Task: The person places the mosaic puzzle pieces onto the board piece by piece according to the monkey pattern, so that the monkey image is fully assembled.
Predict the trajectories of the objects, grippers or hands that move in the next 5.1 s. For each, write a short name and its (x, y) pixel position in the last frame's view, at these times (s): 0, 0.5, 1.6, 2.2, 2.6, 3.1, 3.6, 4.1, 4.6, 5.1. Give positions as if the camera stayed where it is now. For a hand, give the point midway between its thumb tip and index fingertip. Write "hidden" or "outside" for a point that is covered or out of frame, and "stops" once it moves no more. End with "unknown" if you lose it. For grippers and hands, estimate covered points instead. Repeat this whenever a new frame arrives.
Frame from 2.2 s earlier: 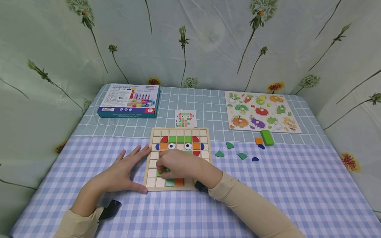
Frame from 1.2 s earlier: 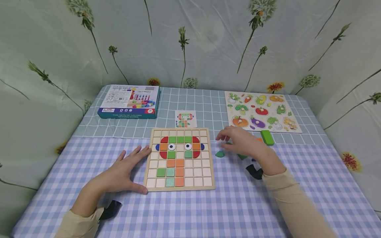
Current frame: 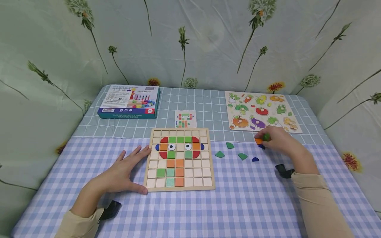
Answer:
orange square tile: (258, 141) (256, 141) (247, 140) (219, 144) (194, 151) (175, 166) (165, 177) (161, 183) stops
right hand: (257, 142) (254, 142) (244, 143) (217, 147) (193, 155) (171, 169) (162, 181) (158, 186) stops

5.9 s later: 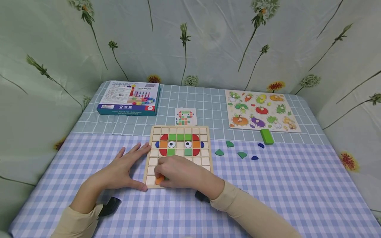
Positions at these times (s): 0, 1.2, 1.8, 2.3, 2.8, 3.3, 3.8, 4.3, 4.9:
green quarter-circle tile: (229, 144) (229, 144) (229, 144) (230, 144) (229, 144) (227, 144) (208, 144) (180, 152) (165, 159)
right hand: (157, 183) (163, 179) (216, 148) (228, 147) (226, 148) (224, 147) (205, 147) (177, 155) (161, 163)

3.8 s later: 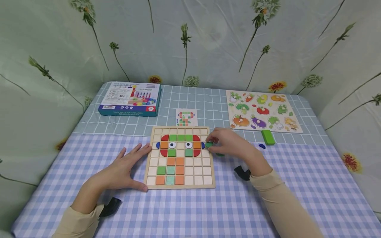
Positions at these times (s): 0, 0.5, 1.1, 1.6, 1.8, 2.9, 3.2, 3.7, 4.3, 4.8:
green quarter-circle tile: (209, 145) (181, 153) (166, 160) (163, 162) stops
right hand: (206, 147) (178, 155) (162, 163) (159, 165) (159, 165) (159, 165) (160, 165) (185, 153) (217, 151) (219, 155)

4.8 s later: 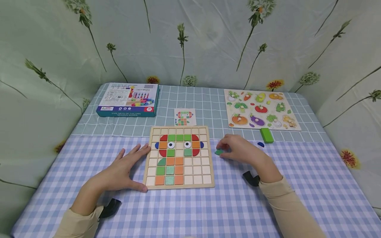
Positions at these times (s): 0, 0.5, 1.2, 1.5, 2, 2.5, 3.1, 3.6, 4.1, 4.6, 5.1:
green quarter-circle tile: (219, 152) (221, 152) (221, 151) (223, 152) (223, 152) (213, 154) (191, 169) (188, 170) stops
right hand: (217, 154) (219, 154) (217, 155) (221, 156) (221, 155) (212, 157) (189, 171) (185, 172) (184, 172) (199, 167) (237, 155)

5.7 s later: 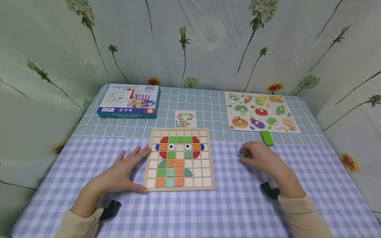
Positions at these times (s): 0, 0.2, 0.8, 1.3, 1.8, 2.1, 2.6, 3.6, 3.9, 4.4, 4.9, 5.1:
green quarter-circle tile: (242, 155) (240, 155) (233, 158) (234, 157) (233, 156) (234, 156) (227, 153) (167, 170) (157, 176) (151, 180) stops
right hand: (239, 159) (237, 159) (231, 161) (234, 159) (232, 160) (233, 160) (226, 157) (164, 173) (156, 179) (152, 184) (151, 186) (150, 187)

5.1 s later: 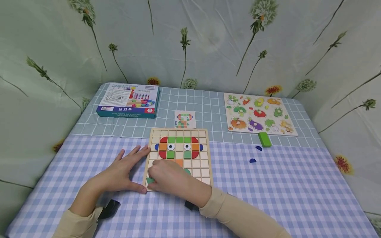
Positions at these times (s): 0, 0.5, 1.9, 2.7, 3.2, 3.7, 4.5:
blue semicircle tile: (252, 161) (252, 161) (252, 161) (250, 158) (249, 160) (245, 158) (204, 156)
right hand: (150, 186) (151, 187) (252, 160) (246, 162) (247, 166) (242, 164) (201, 160)

